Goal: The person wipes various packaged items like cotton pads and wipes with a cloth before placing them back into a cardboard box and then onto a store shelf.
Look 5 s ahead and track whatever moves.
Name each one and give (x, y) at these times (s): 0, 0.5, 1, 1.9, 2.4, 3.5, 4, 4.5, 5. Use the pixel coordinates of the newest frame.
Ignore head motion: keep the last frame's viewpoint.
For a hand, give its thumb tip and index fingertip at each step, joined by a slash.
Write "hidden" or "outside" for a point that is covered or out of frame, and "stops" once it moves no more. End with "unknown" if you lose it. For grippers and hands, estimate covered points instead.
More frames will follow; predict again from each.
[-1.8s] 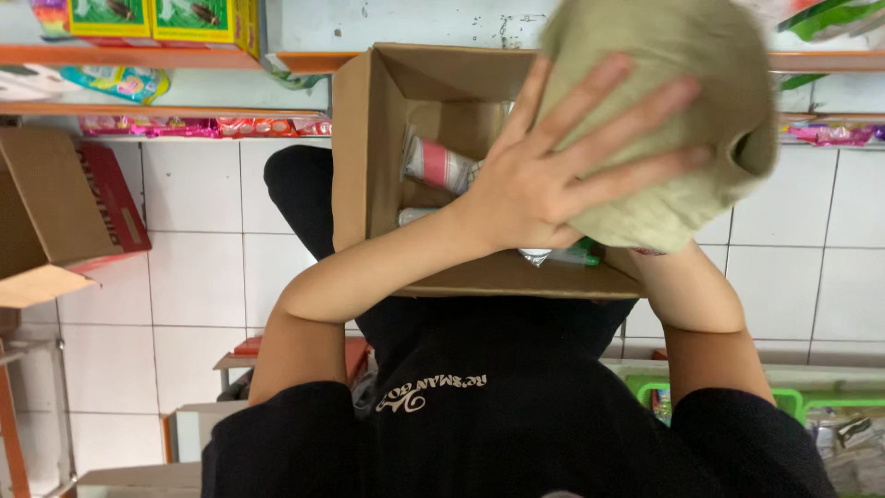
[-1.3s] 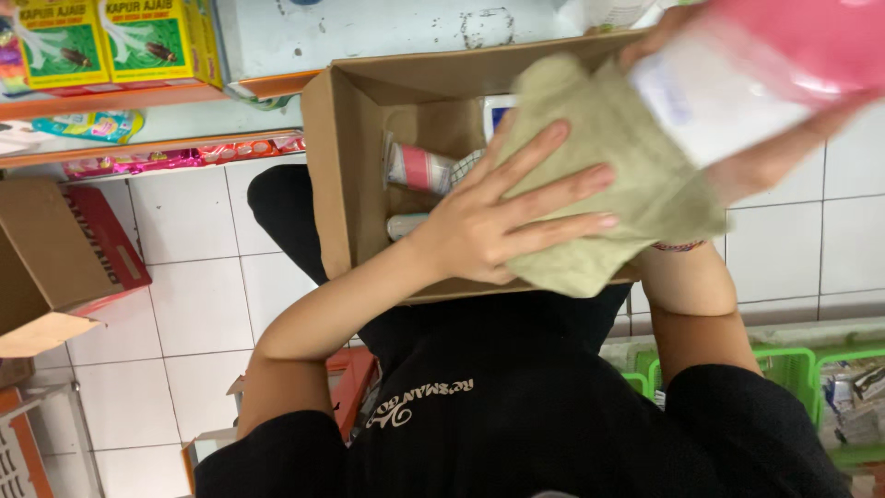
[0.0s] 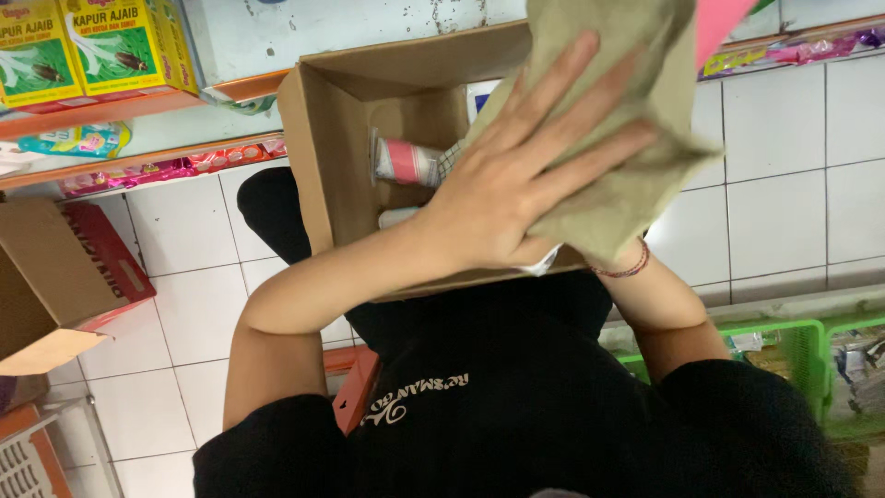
olive green cloth: (608, 131) (634, 174) (449, 44) (423, 174) stops
black and white checkered cloth: (452, 159) (452, 159) (452, 159) (521, 173) (549, 137) (601, 74) (547, 225) (502, 180) (574, 231)
pink and white Selection cotton pack: (650, 97) (665, 62) (575, 159) (695, 158) (711, 134) (573, 185) (809, 131) (749, 162) (687, 100)
left hand: (559, 200)/(623, 136) (594, 241)/(663, 225) (476, 28)/(472, 39) (498, 191)/(554, 159) (514, 143)/(529, 99) (588, 109)/(613, 44) (549, 257)/(560, 235) (546, 282)/(562, 262) (569, 285)/(588, 268)
right hand: (554, 173)/(581, 91) (728, 102)/(632, 46) (653, 195)/(561, 144) (749, 188)/(658, 129) (729, 176)/(667, 125) (622, 146)/(578, 105) (884, 180)/(872, 72) (795, 223)/(765, 77) (693, 152)/(645, 79)

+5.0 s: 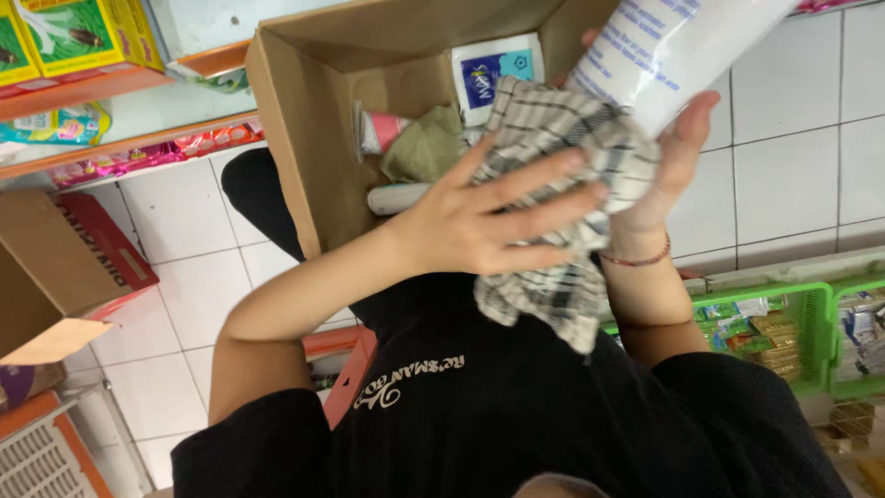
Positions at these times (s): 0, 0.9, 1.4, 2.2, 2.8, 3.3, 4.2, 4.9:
black and white checkered cloth: (560, 201) (592, 149) (512, 163) (449, 174) stops
pink and white Selection cotton pack: (678, 48) (572, 243) (624, 123) (474, 84) (575, 26) outside outside outside
left hand: (556, 257)/(575, 239) (565, 120)/(557, 112) unknown
right hand: (684, 107)/(634, 28) (615, 152)/(543, 121) (680, 157)/(583, 124) (517, 185)/(565, 10) (596, 109)/outside outside outside outside

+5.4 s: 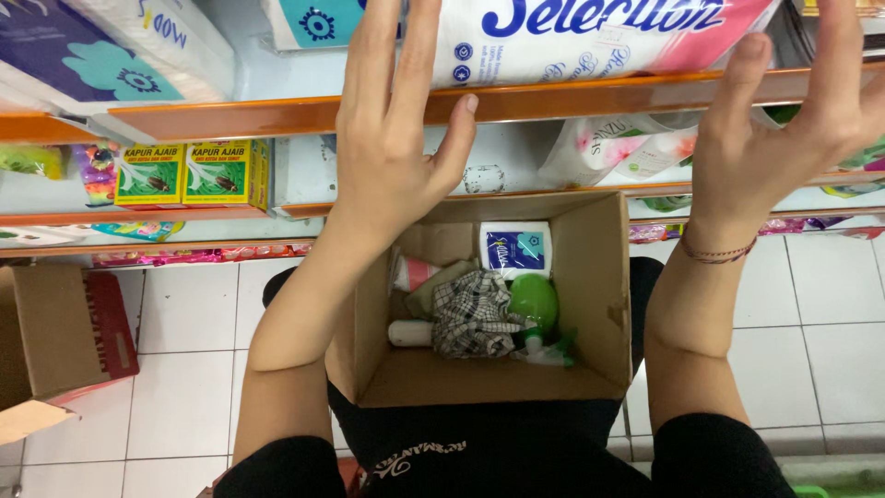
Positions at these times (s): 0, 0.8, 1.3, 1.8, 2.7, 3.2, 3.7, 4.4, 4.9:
blue and white Modis cotton pack: (514, 249) (514, 249) (514, 249) (515, 247) (536, 272) (461, 275) (353, 244) (385, 34) (361, 6)
left hand: (445, 112)/(423, 11) (441, 169)/(466, 115) (497, 290)/(501, 264) (501, 246)/(482, 239) (526, 275)/(514, 233) (413, 250)/(387, 219) (298, 277)/(171, 163) (248, 88)/(168, 35) (260, 64)/(131, 8)
right hand: (754, 48)/outside (712, 141)/(793, 89) (594, 268)/(599, 249) (575, 261)/(570, 249) (530, 287)/(556, 211) (473, 283)/(489, 206) (410, 279)/(411, 190) (450, 111)/(477, 49) (432, 102)/(427, 27)

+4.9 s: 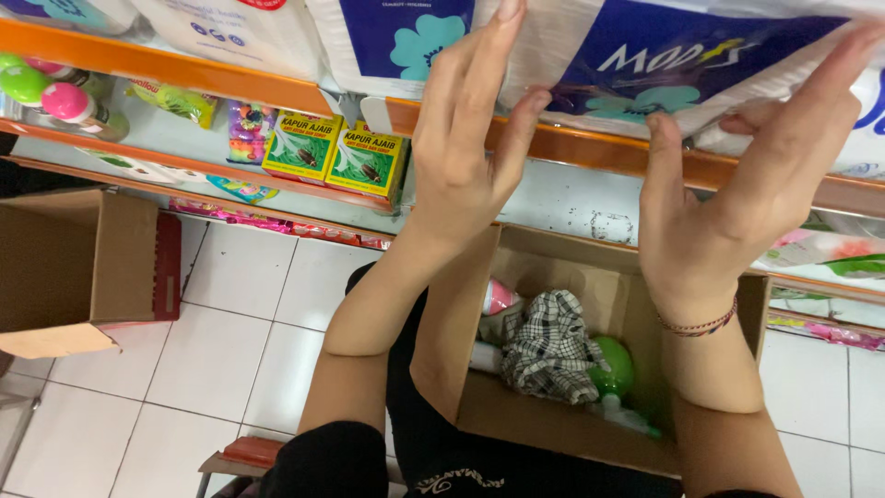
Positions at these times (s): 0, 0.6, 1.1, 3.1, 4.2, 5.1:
olive green cloth: (501, 326) (501, 326) (501, 326) hidden hidden (566, 269)
pink and white Selection cotton pack: (499, 297) (499, 297) (499, 297) hidden (694, 351) (690, 330)
blue and white Modis cotton pack: (678, 58) (678, 47) (646, 52) hidden hidden hidden
left hand: (538, 87)/(503, 17) (522, 124)/(515, 44) (514, 117)/(491, 44) unknown
right hand: (673, 160)/(801, 105) (676, 153)/(819, 75) (658, 154)/(759, 73) (623, 347)/(637, 335) (721, 355)/(702, 326) (723, 354)/(703, 319)

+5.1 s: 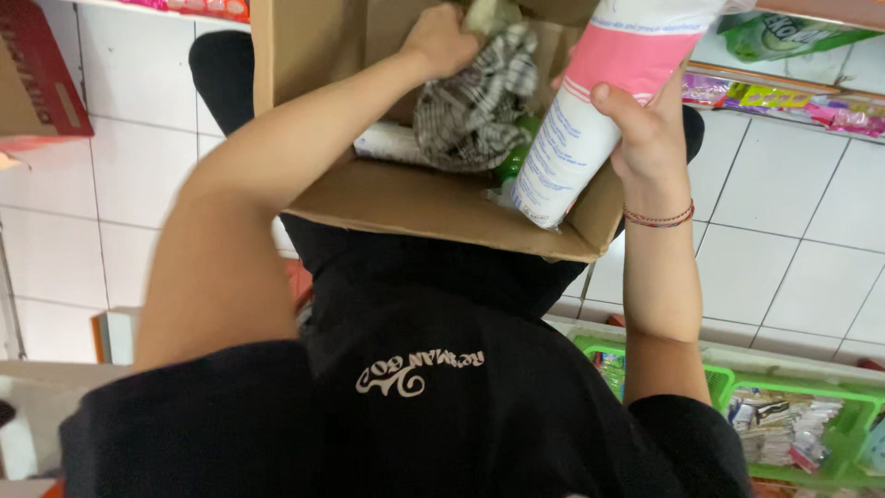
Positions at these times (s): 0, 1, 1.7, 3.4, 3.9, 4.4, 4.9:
olive green cloth: (487, 19) outside (418, 75) (497, 81) (465, 76) (437, 56) (407, 35)
pink and white Selection cotton pack: (608, 83) (523, 108) (711, 102) (539, 181) (641, 148) (632, 139) (639, 136)
left hand: (477, 37)/(464, 19) (522, 18)/outside (411, 127)/(415, 60) (483, 52)/(528, 43) (442, 64)/(455, 46) unknown
right hand: (601, 88)/(599, 44) (567, 61)/(542, 33) outside/(846, 13) (637, 100)/(522, 101) (758, 113)/(628, 113) (740, 103)/(622, 107) (736, 109)/(622, 107)

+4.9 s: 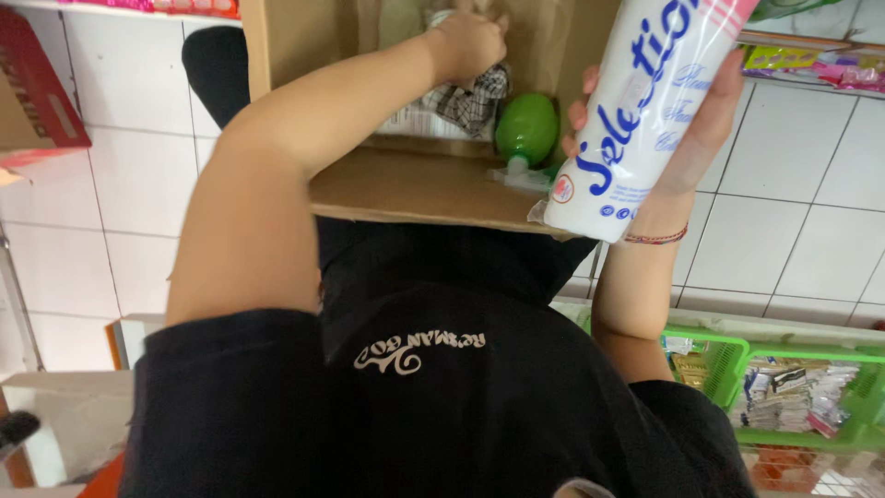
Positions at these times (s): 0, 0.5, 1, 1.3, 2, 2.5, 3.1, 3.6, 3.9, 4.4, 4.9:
black and white checkered cloth: (466, 91) (600, 39) (605, 76) (582, 1) (501, 114) (457, 66) (609, 101) (551, 172) outside (478, 74) (465, 98)
pink and white Selection cotton pack: (647, 104) (621, 123) outside (506, 163) (748, 52) (629, 97) (717, 18) outside (517, 167) (585, 61) (520, 18)
left hand: (467, 74)/(485, 63) (528, 131)/outside (542, 165)/(576, 110) (495, 92)/outside (451, 170)/(466, 131) (496, 204)/(501, 76) (520, 142)/(580, 141) (509, 221)/(538, 222) (520, 32)/outside (449, 101)/(483, 42) (409, 11)/outside
right hand: (747, 67)/(628, 75) (695, 84)/(657, 14) (642, 71)/(597, 1) (522, 98)/(540, 22) (802, 129)/outside (688, 111)/(691, 12) (679, 70)/outside (686, 59)/(627, 4) (571, 128)/(509, 88) (570, 186)/(647, 67) (566, 122)/outside

